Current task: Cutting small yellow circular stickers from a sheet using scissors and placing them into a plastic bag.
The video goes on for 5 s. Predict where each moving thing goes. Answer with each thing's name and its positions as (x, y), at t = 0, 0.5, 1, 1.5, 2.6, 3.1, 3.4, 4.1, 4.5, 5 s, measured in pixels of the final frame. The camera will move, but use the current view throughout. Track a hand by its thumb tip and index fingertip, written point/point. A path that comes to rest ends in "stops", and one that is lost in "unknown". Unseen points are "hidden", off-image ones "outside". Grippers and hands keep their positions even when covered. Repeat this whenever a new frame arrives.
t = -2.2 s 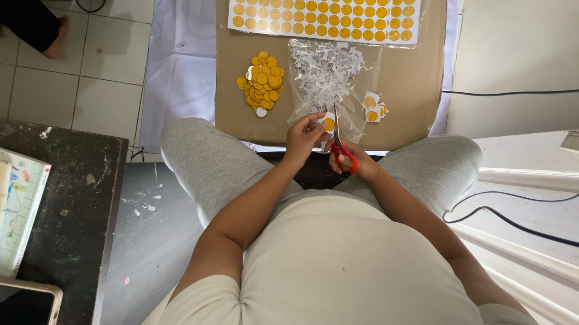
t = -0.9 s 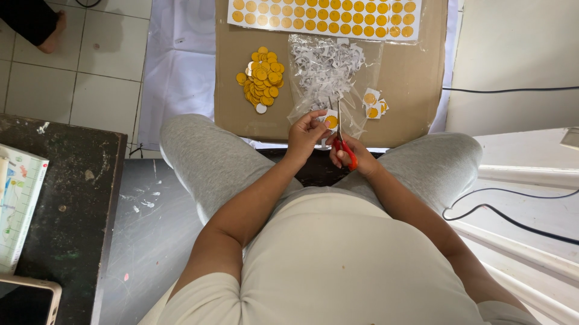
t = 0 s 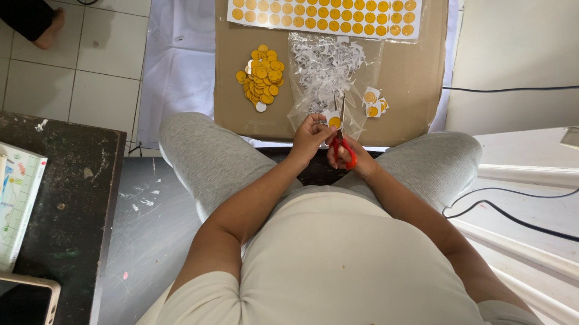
left hand: (335, 128)/(327, 119) (324, 121)/(321, 113) (322, 120)/(322, 111) (324, 121)/(324, 111) stops

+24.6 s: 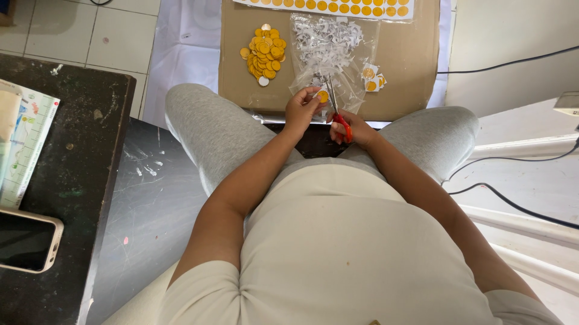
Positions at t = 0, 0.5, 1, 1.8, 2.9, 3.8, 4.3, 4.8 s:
red-handled scissors: (336, 113) (337, 113) (337, 113) (337, 112) (342, 94) (344, 96) stops
yellow round sticker on white backing: (323, 96) (327, 99) (327, 98) (327, 97) (330, 83) (334, 83) stops
left hand: (318, 97)/(319, 90) (322, 97)/(322, 91) (323, 97)/(323, 90) (323, 96)/(322, 89) (327, 81)/(321, 76) (332, 82)/(331, 76) stops
right hand: (331, 123)/(328, 121) (336, 122)/(328, 120) (336, 125)/(328, 120) (336, 121)/(327, 120) (334, 102)/(330, 91) (349, 100)/(329, 93) (348, 102)/(329, 94) (347, 106)/(330, 103)

